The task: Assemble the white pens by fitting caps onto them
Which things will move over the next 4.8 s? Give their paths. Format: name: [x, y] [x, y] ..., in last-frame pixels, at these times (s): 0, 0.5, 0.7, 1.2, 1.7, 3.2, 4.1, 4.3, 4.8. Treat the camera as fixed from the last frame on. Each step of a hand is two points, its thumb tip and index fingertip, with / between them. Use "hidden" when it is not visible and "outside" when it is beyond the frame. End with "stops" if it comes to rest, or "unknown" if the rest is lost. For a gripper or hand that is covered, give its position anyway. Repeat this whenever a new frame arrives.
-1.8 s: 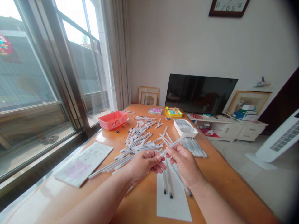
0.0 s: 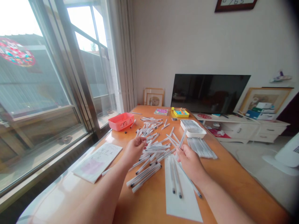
white pen: [182, 139] [180, 139] [181, 139] [181, 138] [180, 139] [173, 143] stops
left hand: [147, 141]/[147, 141] [143, 146]/[145, 144] [149, 152]/[151, 149] [146, 152]/[147, 153] [146, 151]/[145, 156] unknown
right hand: [177, 148]/[177, 153] [177, 149]/[178, 155] [177, 149]/[178, 155] [178, 149]/[179, 154] [177, 149]/[178, 155] [174, 153]/[177, 159] stops

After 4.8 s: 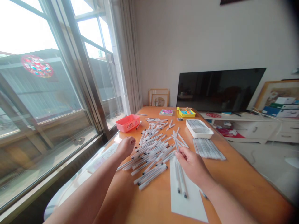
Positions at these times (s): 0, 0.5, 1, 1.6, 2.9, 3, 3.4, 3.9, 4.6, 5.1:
white pen: [176, 142] [166, 149] [164, 149] stops
left hand: [135, 144]/[136, 142] [153, 142]/[152, 138] [153, 144]/[154, 143] [154, 145]/[155, 145] [155, 144]/[154, 148] [155, 144]/[156, 146] [154, 142]/[153, 149] [154, 142]/[152, 150] [156, 144]/[156, 146] [156, 143]/[153, 149]
right hand: [177, 154]/[179, 158] [175, 158]/[170, 158] [175, 158]/[170, 161] [174, 159]/[169, 161] [173, 156]/[176, 167] [174, 155]/[176, 166] [172, 156]/[173, 166] stops

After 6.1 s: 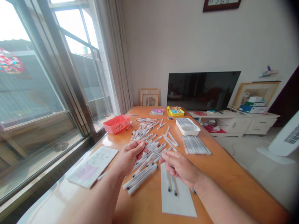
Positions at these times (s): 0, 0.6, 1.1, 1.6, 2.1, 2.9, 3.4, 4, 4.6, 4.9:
white pen: [155, 152] [153, 148] [154, 147] [156, 148] [186, 140] [192, 142] [190, 143] hidden hidden hidden
left hand: [144, 144]/[147, 145] [141, 141]/[141, 144] [142, 141]/[143, 141] [144, 142]/[145, 142] [145, 143]/[146, 144] [145, 143]/[146, 145] [144, 142]/[146, 145] [140, 140]/[141, 142] [135, 139]/[135, 141] [143, 146]/[142, 146]
right hand: [164, 153]/[161, 163] [167, 149]/[164, 153] [167, 149]/[166, 156] [169, 153]/[169, 157] [190, 142]/[190, 145] [193, 145]/[196, 149] [191, 146]/[195, 150] [191, 145]/[194, 150] [185, 144]/[188, 151] [183, 145]/[186, 151]

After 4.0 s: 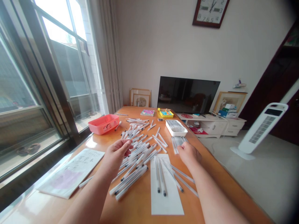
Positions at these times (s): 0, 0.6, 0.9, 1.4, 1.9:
left hand: [131, 142]/[132, 144] [125, 141]/[125, 143] [134, 148]/[133, 148] [135, 155]/[137, 153] [140, 153]/[140, 154]
right hand: [180, 146]/[182, 151] [175, 145]/[178, 152] [173, 146]/[175, 152] [173, 147]/[174, 153] [170, 148]/[169, 151]

